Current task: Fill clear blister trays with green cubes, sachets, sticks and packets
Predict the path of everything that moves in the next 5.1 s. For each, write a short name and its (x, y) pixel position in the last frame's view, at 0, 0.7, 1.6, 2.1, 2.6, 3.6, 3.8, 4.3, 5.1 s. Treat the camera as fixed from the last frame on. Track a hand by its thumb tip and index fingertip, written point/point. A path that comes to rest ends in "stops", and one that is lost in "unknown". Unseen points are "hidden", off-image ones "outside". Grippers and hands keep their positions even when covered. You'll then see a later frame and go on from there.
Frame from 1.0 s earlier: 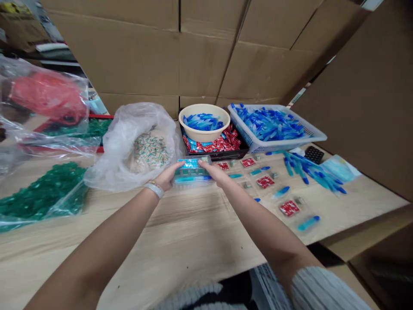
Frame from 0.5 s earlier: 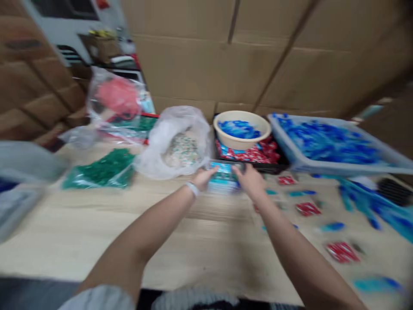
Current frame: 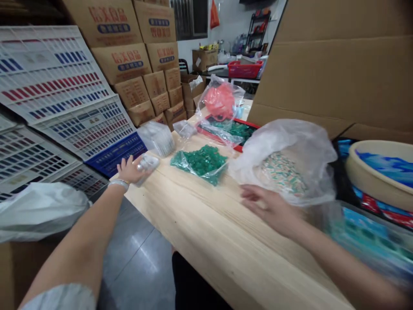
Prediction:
short stack of empty blister trays: (146, 165) (156, 182) (158, 182) (155, 182) (149, 183) (154, 182) stops
clear blister tray: hidden hidden (213, 229) (228, 252) (228, 252) (228, 252) (228, 252) (228, 252) hidden
clear blister tray: hidden hidden hidden hidden (214, 217) (209, 215) (209, 215) (209, 215) (253, 216)
clear blister tray: hidden hidden hidden hidden hidden hidden hidden (195, 182) (201, 198)
left hand: (151, 169)/(142, 158) (157, 193)/(156, 177) (158, 196)/(162, 183) (157, 195)/(159, 191) (163, 205)/(166, 197) (156, 192)/(160, 182) (157, 191)/(160, 184) (163, 203)/(163, 188) (155, 192)/(153, 178)
right hand: (246, 204)/(242, 191) (164, 189)/(163, 188) (188, 221)/(190, 212) (164, 188)/(165, 187) (196, 207)/(194, 209) (166, 184)/(169, 185) (167, 183)/(168, 184) (193, 192)/(192, 192) (201, 215)/(199, 197)

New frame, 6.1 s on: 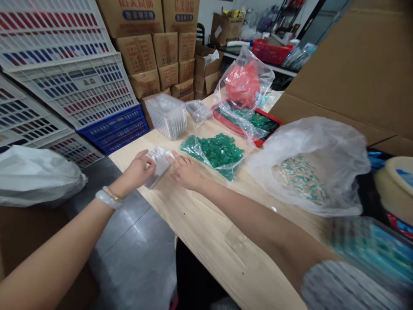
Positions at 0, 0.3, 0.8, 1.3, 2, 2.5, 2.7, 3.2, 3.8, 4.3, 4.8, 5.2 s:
clear blister tray: (158, 164) (212, 232) (225, 244) stops
clear blister tray: hidden hidden hidden hidden (155, 166) (155, 193) (173, 222) hidden hidden (177, 206) stops
green cube: hidden hidden hidden hidden hidden hidden hidden hidden (252, 136) (264, 201) (261, 220) (245, 200)
handful of green cubes: hidden hidden hidden hidden hidden hidden hidden hidden hidden (232, 189) (232, 195) (232, 200)
left hand: (155, 163)/(155, 166) (180, 246)/(180, 247) (189, 197)/(190, 186) (158, 176)/(161, 171) (158, 176)/(159, 174) (160, 190)/(161, 192) (190, 216)/(190, 211) (228, 148)/(225, 148) (240, 132)/(237, 134) (239, 178)/(242, 181) (261, 218)/(256, 223) (238, 203)/(235, 194)
right hand: (172, 174)/(169, 156) (247, 205)/(245, 186) (261, 253)/(262, 228) (169, 169)/(170, 170) (170, 167)/(171, 168) (197, 169)/(196, 160) (217, 207)/(218, 191) (242, 140)/(237, 139) (252, 139)/(251, 134) (263, 202)/(262, 195) (262, 225)/(259, 219) (247, 204)/(245, 203)

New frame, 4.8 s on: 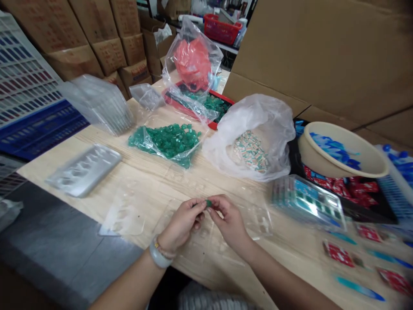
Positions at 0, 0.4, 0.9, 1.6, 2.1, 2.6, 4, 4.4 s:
green cube: (208, 203) (199, 186) (198, 185) (199, 185) (199, 185) (199, 185) hidden hidden
green cube: hidden hidden (185, 191) (199, 194) (199, 199) (188, 186) hidden hidden
handful of green cubes: (181, 186) (184, 190) (185, 191) (185, 203) (186, 214) (178, 202) hidden hidden
left hand: (207, 202)/(205, 208) (189, 192)/(188, 183) (189, 194)/(187, 181) (197, 193)/(199, 198) (197, 197)/(196, 205) (185, 185)/(183, 190) (179, 173)/(181, 175) (179, 176)/(181, 176)
right hand: (210, 208)/(207, 203) (202, 190)/(200, 189) (200, 189)/(197, 185) (199, 199)/(195, 194) (198, 204)/(198, 203) (191, 189)/(186, 180) (189, 184)/(186, 184) (188, 184)/(187, 186)

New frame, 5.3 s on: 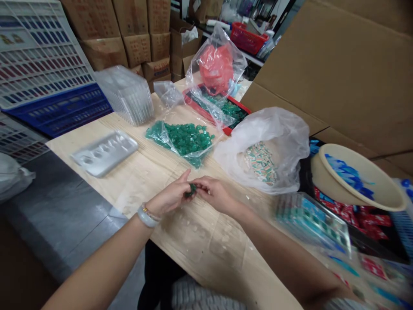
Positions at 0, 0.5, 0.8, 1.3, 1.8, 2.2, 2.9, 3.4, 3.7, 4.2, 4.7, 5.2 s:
green cube: (192, 188) (205, 184) (197, 180) stops
green cube: hidden hidden (203, 188) (197, 188) (190, 177) stops
left hand: (192, 191)/(190, 170) (203, 187)/(208, 182) (203, 190)/(208, 189) (201, 191)/(200, 193) (179, 192)/(184, 180) (190, 188)/(190, 180) (200, 187)/(200, 185) (195, 189)/(200, 182) (197, 187)/(200, 190) (180, 187)/(183, 186) (178, 156)/(181, 154) (201, 127)/(202, 126)
right hand: (199, 189)/(190, 186) (207, 186)/(203, 184) (208, 190)/(204, 188) (198, 191)/(195, 185) (189, 181)/(193, 179) (194, 185)/(190, 184) (201, 191)/(200, 196) (204, 193)/(203, 196) (201, 195)/(199, 189) (187, 176)/(187, 174) (192, 168)/(192, 161) (204, 128)/(202, 128)

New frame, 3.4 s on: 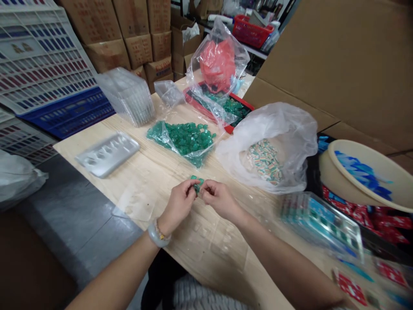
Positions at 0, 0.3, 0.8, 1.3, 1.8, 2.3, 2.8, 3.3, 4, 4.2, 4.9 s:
green cube: hidden hidden hidden hidden hidden (166, 112) (177, 194) (182, 195) stops
left hand: (195, 189)/(200, 183) (197, 187)/(200, 190) (180, 187)/(184, 186) (177, 157)/(181, 154) (202, 126)/(202, 125) (167, 113)/(172, 109) (176, 193)/(180, 189) (175, 196)/(183, 191) (179, 196)/(187, 192) stops
right hand: (203, 193)/(203, 196) (200, 196)/(198, 190) (187, 176)/(187, 174) (192, 168)/(191, 160) (205, 127)/(203, 127) (206, 129)/(203, 128) (186, 173)/(180, 172) (181, 173)/(175, 170) (188, 178)/(180, 174) (188, 177)/(183, 176) (184, 177)/(185, 177)

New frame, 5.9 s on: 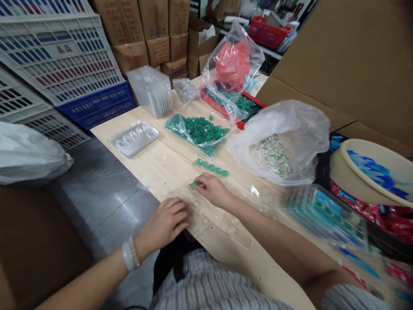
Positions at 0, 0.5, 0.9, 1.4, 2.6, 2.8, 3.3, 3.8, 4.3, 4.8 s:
handful of green cubes: hidden hidden hidden hidden (196, 191) (200, 195) (194, 205) (182, 199) (198, 207) (214, 200)
left hand: (188, 217)/(194, 210) (195, 221)/(200, 210) (190, 186)/(197, 177) (207, 117)/(206, 116) (208, 192)/(207, 188) (204, 194)/(209, 188) (204, 205)/(200, 206) (185, 204)/(186, 190) (201, 211)/(194, 184) (212, 199)/(218, 195)
right hand: (195, 186)/(193, 184) (188, 188)/(186, 188) (199, 165)/(201, 157) (212, 118)/(211, 118) (213, 193)/(208, 190) (212, 194)/(207, 192) (201, 207)/(198, 202) (191, 197)/(192, 195) (203, 204)/(198, 205) (221, 199)/(222, 203)

